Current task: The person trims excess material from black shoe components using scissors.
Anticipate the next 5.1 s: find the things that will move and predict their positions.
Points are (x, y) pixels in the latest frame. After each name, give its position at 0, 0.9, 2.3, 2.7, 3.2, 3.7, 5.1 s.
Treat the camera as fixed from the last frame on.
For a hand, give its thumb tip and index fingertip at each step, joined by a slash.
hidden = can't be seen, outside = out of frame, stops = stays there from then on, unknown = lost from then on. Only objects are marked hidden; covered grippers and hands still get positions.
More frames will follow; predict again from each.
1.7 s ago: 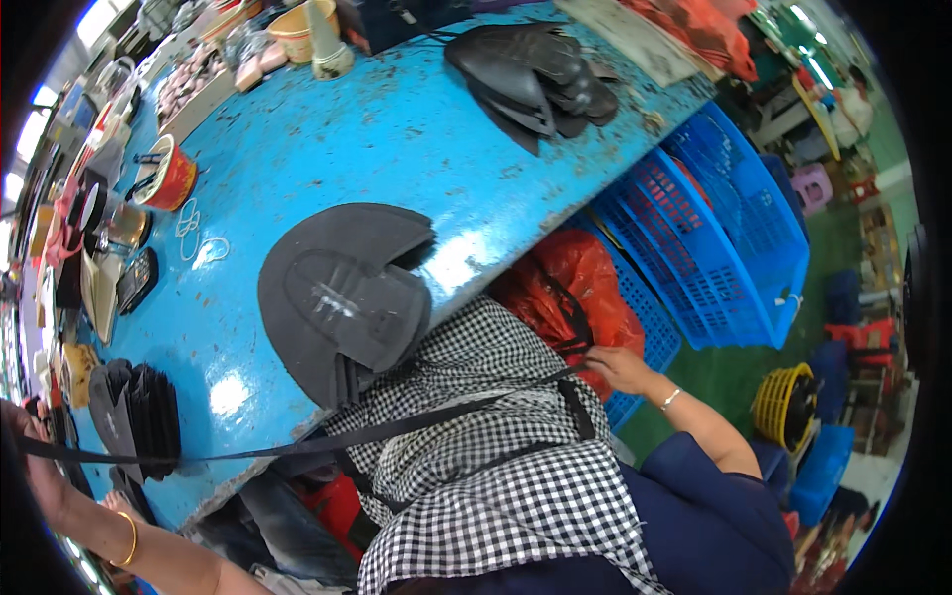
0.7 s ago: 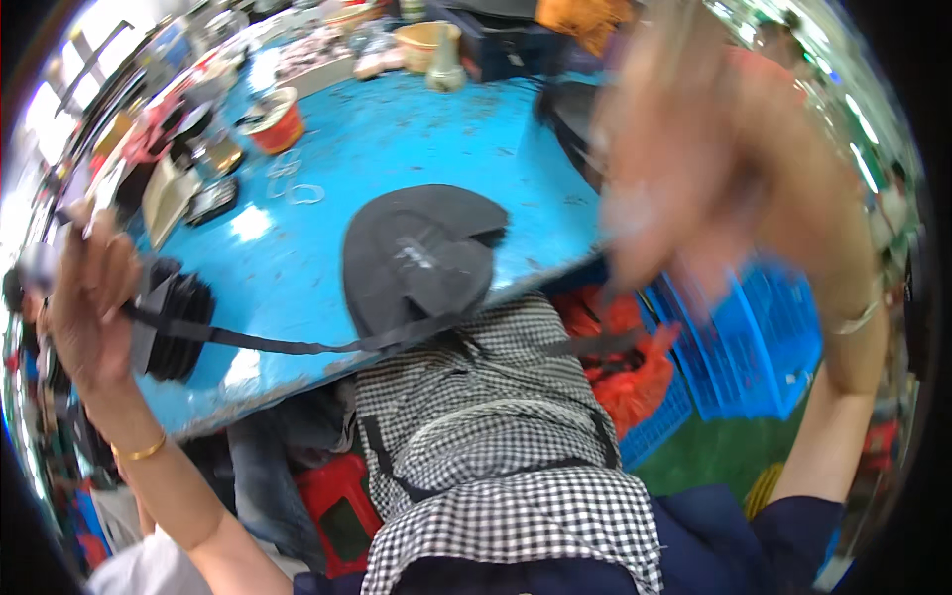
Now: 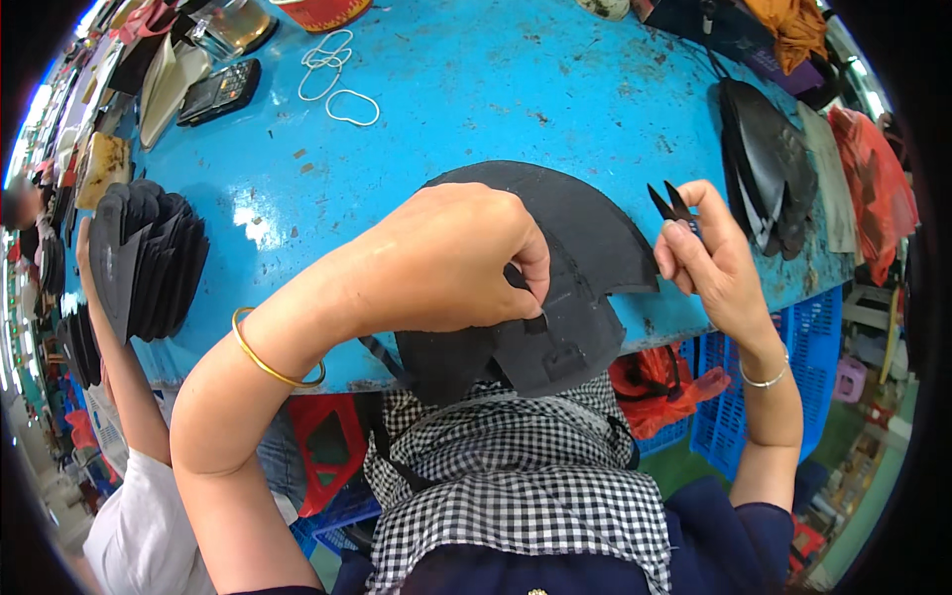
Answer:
long black fabric tape: (381, 357) (504, 253) (501, 280) (519, 285) (497, 252) (482, 239) hidden
blue-handled thread snips: (678, 216) (561, 295) (791, 179) (658, 280) (557, 293) (550, 254) (599, 169)
black shoe upper piece: (553, 268) (553, 268) (716, 191) (665, 170) (665, 170) (665, 170) (672, 212)
left hand: (523, 300)/(522, 288) (499, 265)/(491, 250) (534, 306)/(529, 296) (518, 300)/(518, 281) (492, 268)/(487, 245) (481, 262)/(480, 241) (619, 338)/(625, 329)
right hand: (664, 222)/(667, 219) (593, 289)/(595, 277) (798, 201)/(780, 177) (658, 288)/(657, 275) (593, 280)/(592, 266) (550, 280)/(567, 240) (619, 184)/(622, 158)

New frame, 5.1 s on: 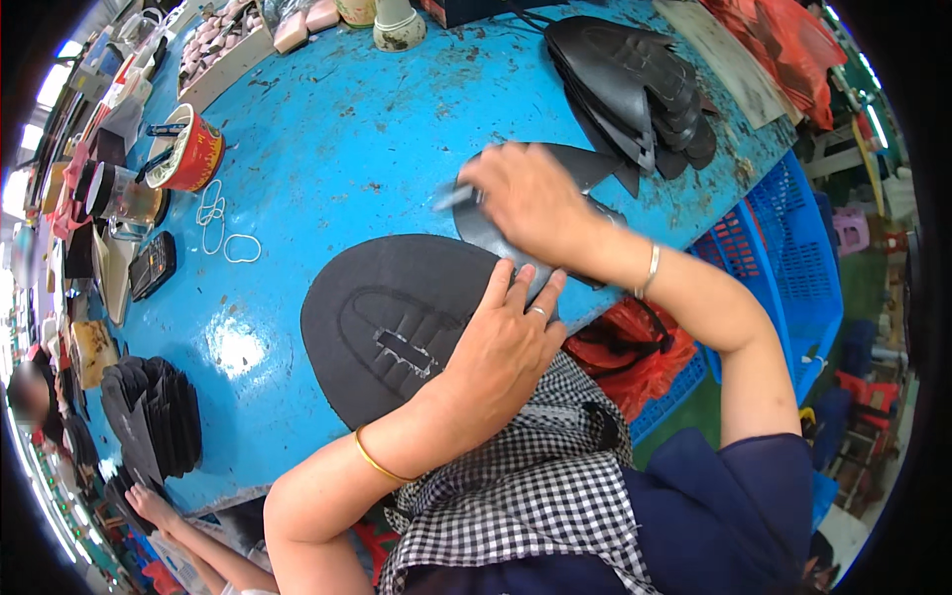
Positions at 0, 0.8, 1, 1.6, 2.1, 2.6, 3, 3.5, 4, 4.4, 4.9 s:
long black fabric tape: hidden (421, 508) (317, 479) hidden hidden (509, 421) (394, 344) (408, 331) (380, 316) (373, 314) (270, 398)
blue-handled thread snips: (458, 195) (425, 418) (453, 351) (652, 154) (551, 91) (534, 149) (492, 189) (456, 339) (425, 316) (423, 291) (416, 397)
black shoe upper piece: (535, 201) (492, 240) (492, 240) (492, 240) (492, 240) hidden hidden hidden hidden hidden hidden
black shoe upper piece: (399, 335) (399, 335) (392, 334) (570, 203) (555, 208) stops
left hand: (534, 341)/(539, 329) (405, 508)/(416, 490) (328, 479)/(316, 466) (408, 406)/(407, 397) (548, 358)/(552, 339) (491, 425)/(482, 410) (402, 357)/(399, 346) (407, 336)/(397, 320) (381, 327)/(374, 316) (374, 327)/(369, 314) (263, 307)/(278, 288)
right hand: (485, 198)/(472, 175) (448, 381)/(408, 350) (433, 345)/(413, 321) (650, 150)/(643, 137) (556, 114)/(544, 92) (517, 171)/(519, 163) (491, 206)/(492, 201) (480, 323)/(476, 307) (441, 309)/(437, 290) (422, 315)/(425, 278) (440, 359)/(424, 342)

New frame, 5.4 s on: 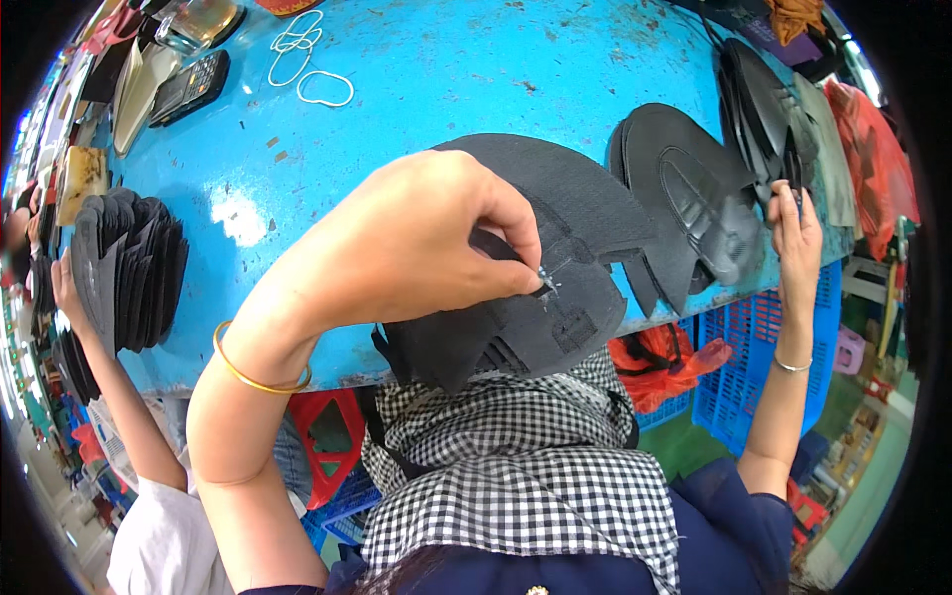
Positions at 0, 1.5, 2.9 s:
long black fabric tape: (498, 248) (439, 180) (500, 242)
blue-handled thread snips: (793, 171) (565, 239) (568, 290)
left hand: (516, 273)/(508, 260) (466, 206)/(458, 193) (501, 256)/(484, 229)
right hand: (792, 191)/(775, 180) (561, 258)/(576, 224) (602, 286)/(611, 268)

